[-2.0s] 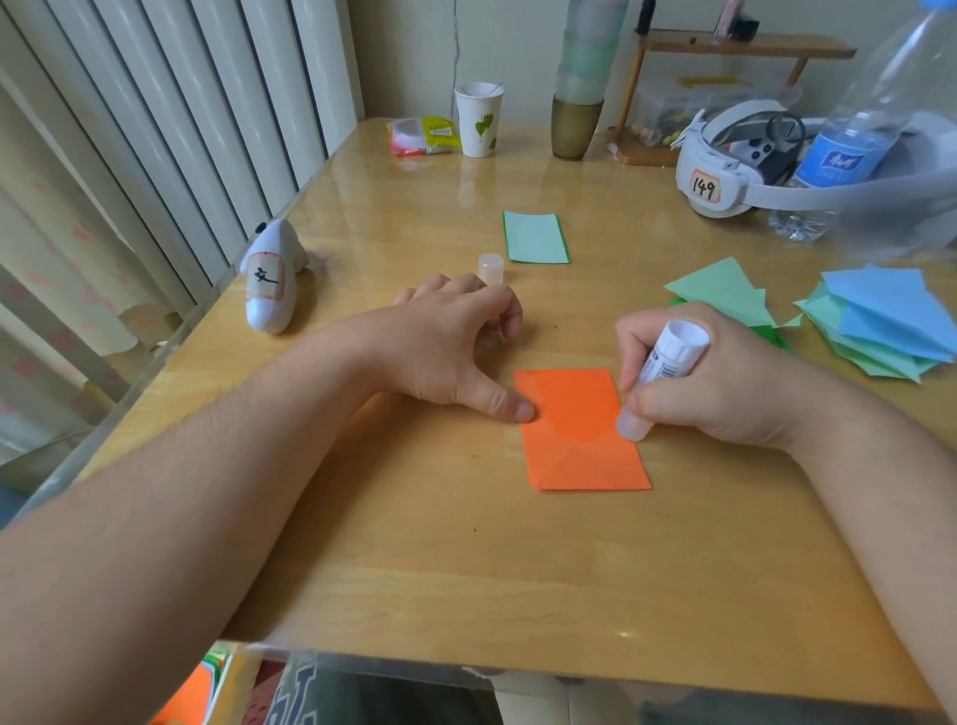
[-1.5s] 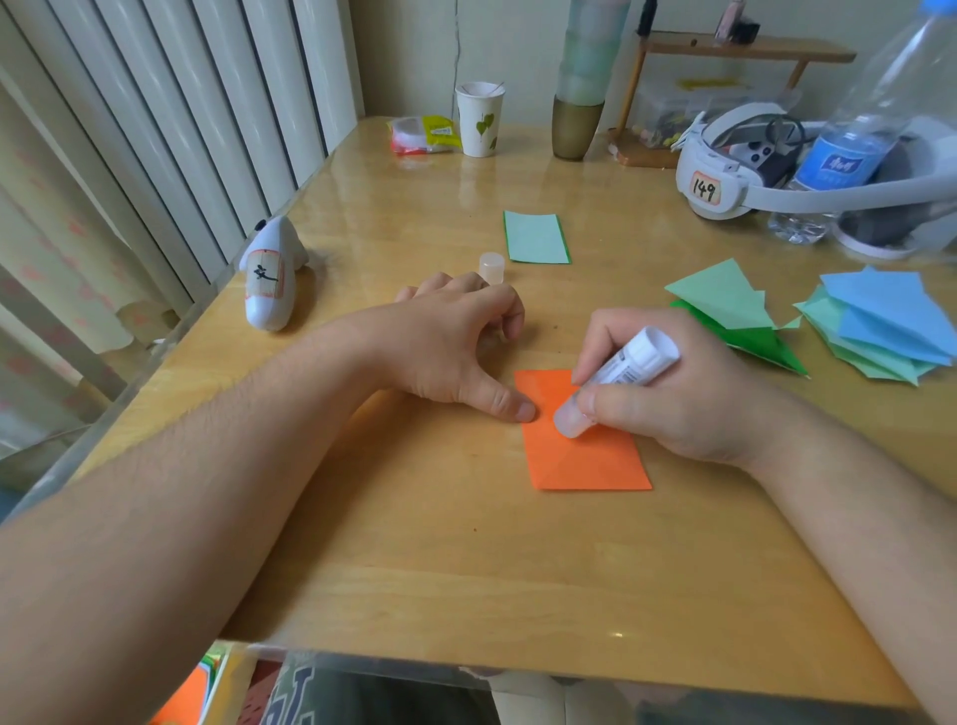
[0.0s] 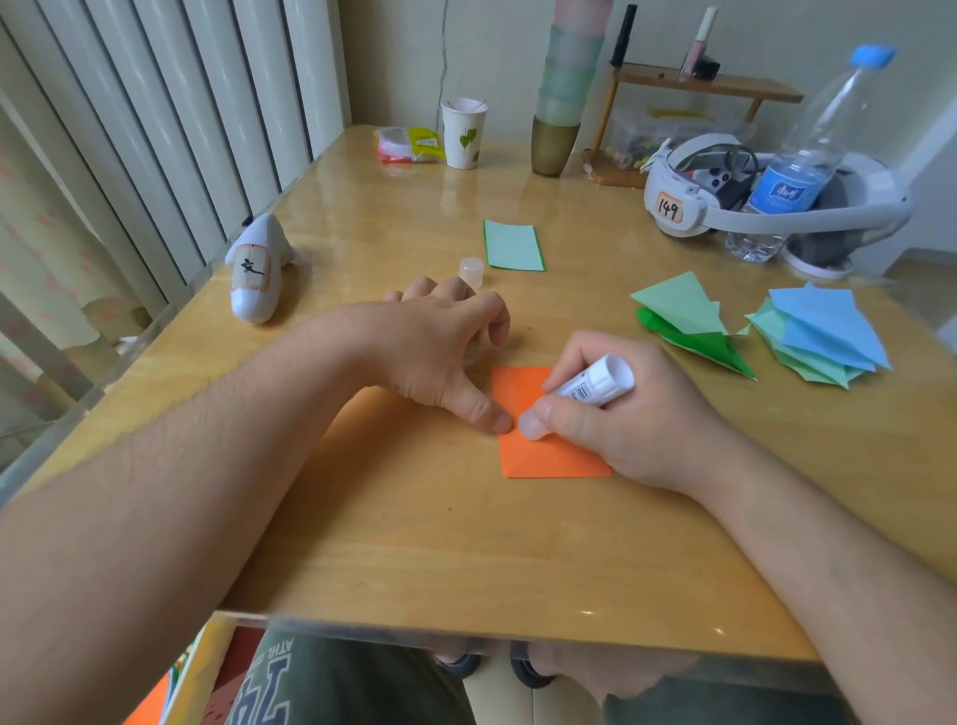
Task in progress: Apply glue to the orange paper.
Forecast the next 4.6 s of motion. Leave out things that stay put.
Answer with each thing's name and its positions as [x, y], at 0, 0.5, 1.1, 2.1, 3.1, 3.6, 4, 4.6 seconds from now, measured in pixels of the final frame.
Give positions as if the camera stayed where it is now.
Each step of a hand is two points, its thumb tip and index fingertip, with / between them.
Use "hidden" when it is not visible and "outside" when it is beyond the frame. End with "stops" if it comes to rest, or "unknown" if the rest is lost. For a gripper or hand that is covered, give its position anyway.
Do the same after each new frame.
white glue stick: [580, 393] [639, 393] [588, 395] [664, 383] [638, 411] [631, 400] [606, 422] [652, 393]
left hand: [511, 431]/[502, 344] [510, 430]/[501, 344] [510, 432]/[499, 343] [512, 430]/[503, 344] [510, 437]/[505, 344] [511, 437]/[511, 343] [516, 451]/[515, 342] [515, 448]/[514, 343]
right hand: [540, 407]/[557, 395] [587, 423]/[625, 409] [543, 414]/[565, 408] [623, 405]/[645, 399] [592, 442]/[616, 427] [584, 419]/[606, 415] [565, 452]/[575, 427] [613, 410]/[626, 410]

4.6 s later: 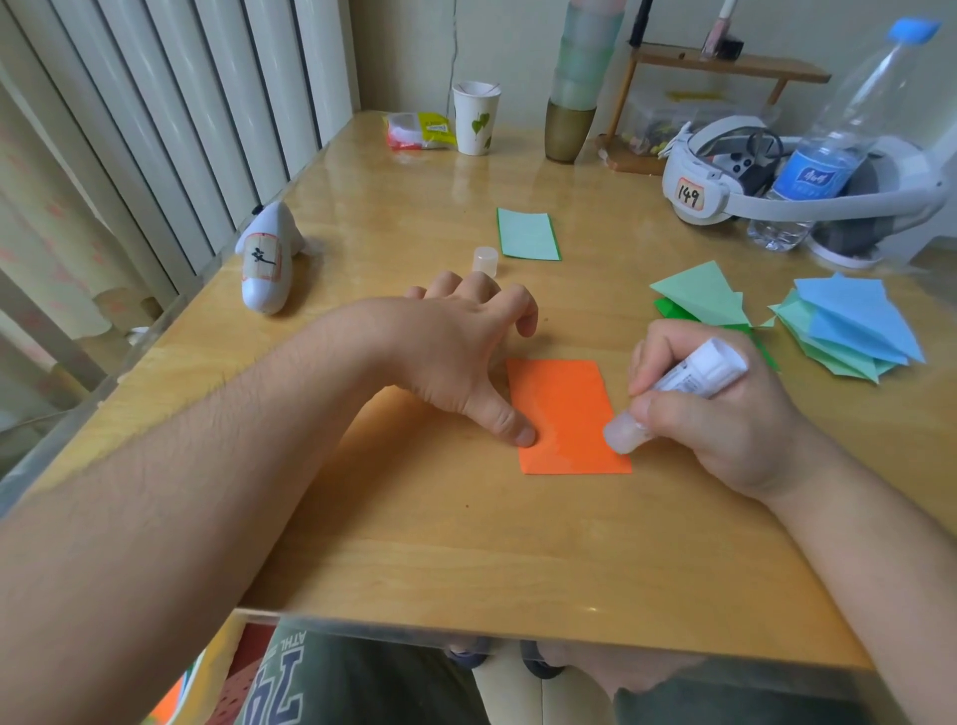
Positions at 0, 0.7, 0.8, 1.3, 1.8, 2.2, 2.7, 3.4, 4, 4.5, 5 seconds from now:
white glue stick: [679, 389] [693, 383] [675, 390] [634, 327] [614, 331] [611, 303] [569, 374] [601, 353] [633, 372] [573, 411] [615, 388]
left hand: [533, 444]/[531, 336] [532, 447]/[530, 337] [532, 447]/[530, 337] [531, 445]/[530, 336] [532, 448]/[528, 337] [522, 408]/[515, 335] [524, 386]/[508, 328] [521, 395]/[515, 326] [523, 398]/[517, 328] [528, 428]/[523, 339] [531, 429]/[524, 337]
right hand: [638, 406]/[651, 406] [651, 399]/[665, 396] [628, 409]/[648, 404] [592, 330]/[614, 332] [586, 347]/[597, 353] [579, 313]/[594, 319] [529, 392]/[556, 386] [560, 363]/[584, 369] [586, 387]/[609, 389] [531, 445]/[551, 420] [575, 408]/[589, 400]

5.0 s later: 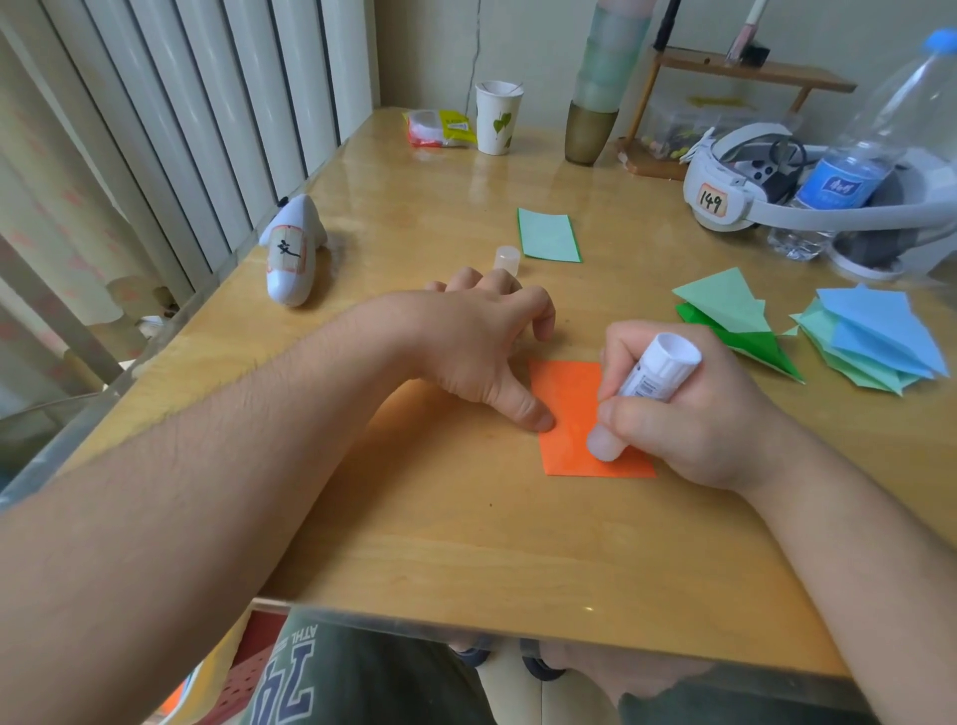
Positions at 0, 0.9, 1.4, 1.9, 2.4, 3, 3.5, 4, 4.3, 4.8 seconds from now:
white glue stick: [644, 392] [633, 384] [580, 375] [590, 310] [571, 327] [607, 422] [577, 368] [565, 303] [559, 321] [583, 397]
left hand: [554, 431]/[547, 338] [548, 419]/[544, 337] [544, 403]/[543, 325] [541, 405]/[528, 313] [533, 371]/[525, 313] [538, 375]/[528, 315] [526, 360]/[527, 309] [512, 355]/[522, 306] [518, 347]/[521, 310] [533, 355]/[524, 309]
right hand: [602, 411]/[618, 403] [597, 412]/[607, 400] [551, 406]/[568, 387] [565, 325]/[578, 321] [544, 348]/[564, 342] [571, 444]/[590, 435] [546, 387]/[561, 380] [536, 313]/[559, 313] [530, 341]/[550, 336] [548, 417]/[566, 404]

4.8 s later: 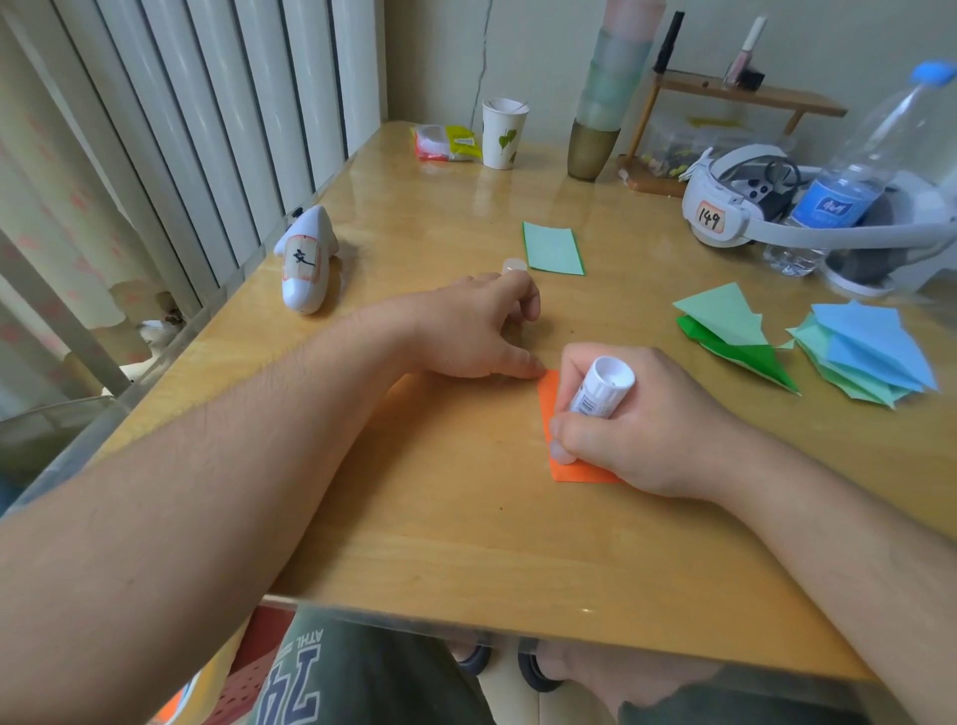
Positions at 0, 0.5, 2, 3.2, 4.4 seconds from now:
white glue stick: [591, 405] [610, 391] [578, 396] [611, 411] [683, 240]
orange paper: [556, 419] [556, 419] [556, 419] [556, 419] [611, 294]
left hand: [540, 365]/[531, 320] [536, 362]/[531, 318] [487, 332]/[526, 311] [537, 368]/[530, 317] [511, 247]/[523, 243]
right hand: [557, 424]/[574, 412] [569, 404]/[585, 406] [546, 412]/[569, 409] [575, 427]/[598, 423] [670, 226]/[692, 234]

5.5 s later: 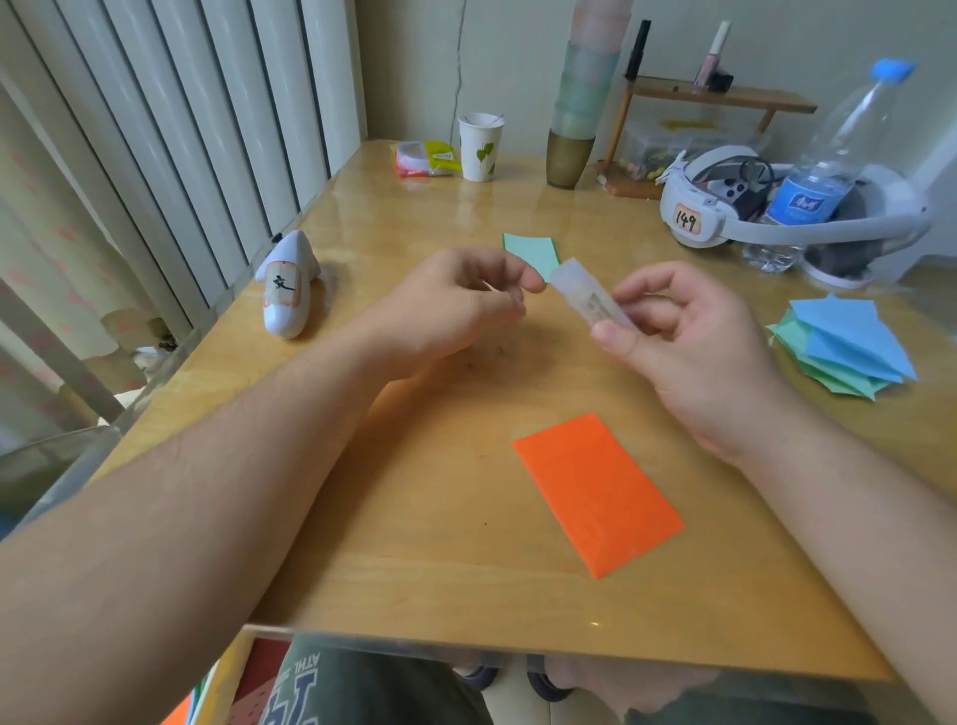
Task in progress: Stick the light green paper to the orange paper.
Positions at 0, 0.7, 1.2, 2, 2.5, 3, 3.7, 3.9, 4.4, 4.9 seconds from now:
white glue stick: [598, 305] [510, 284] [503, 290] [491, 281] [484, 293] [494, 277] stops
orange paper: [597, 492] [597, 492] [606, 501] [589, 404] [625, 400] stops
light green paper: [703, 316] [703, 316] [703, 316] [703, 316] [703, 314] [752, 238] [603, 318] [596, 337] [594, 330] [593, 317]
left hand: [518, 309]/[537, 292] [528, 272]/[520, 274] [523, 278]/[509, 282] [509, 270]/[491, 288] [495, 316]/[475, 315] [476, 214]/[456, 158] [601, 328]/[599, 346] [603, 330]/[609, 340] [583, 271]/[561, 302] [567, 333]/[568, 269]
right hand: [588, 334]/[615, 302] [622, 414]/[584, 421] [629, 590]/[548, 436] [549, 449]/[517, 371] [757, 318]/[699, 289] [789, 249]/[788, 240] [628, 260]/[636, 276] [614, 277]/[622, 287] [615, 305]/[597, 316] [629, 336]/[682, 311]

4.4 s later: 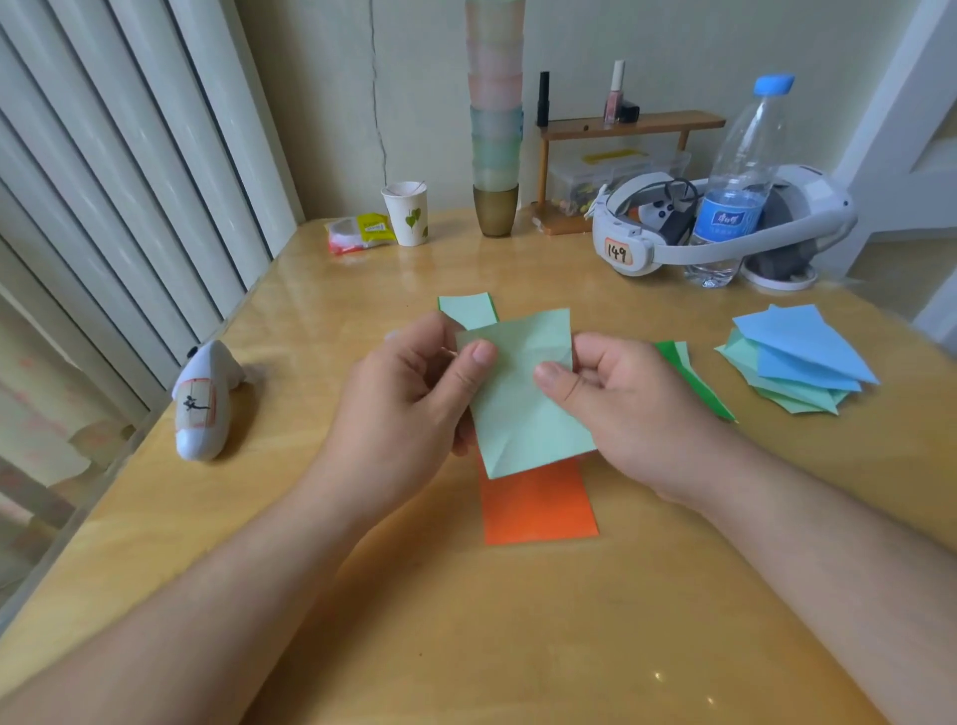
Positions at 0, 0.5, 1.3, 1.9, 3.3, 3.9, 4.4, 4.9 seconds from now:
light green paper: [526, 392] [523, 381] [529, 453] [528, 465] stops
left hand: [485, 346]/[472, 379] [491, 407]/[472, 345] [505, 482]/[518, 436] [506, 503]/[521, 444] [517, 527]/[524, 451] [522, 536]/[524, 453] [521, 537]/[514, 462] [512, 543]/[493, 471]
right hand: [536, 369]/[522, 381] [558, 397]/[605, 363] [559, 503]/[538, 420] [560, 515]/[529, 426] [560, 523]/[526, 441] [562, 524]/[526, 443] [549, 521]/[524, 447] [554, 533]/[527, 445]

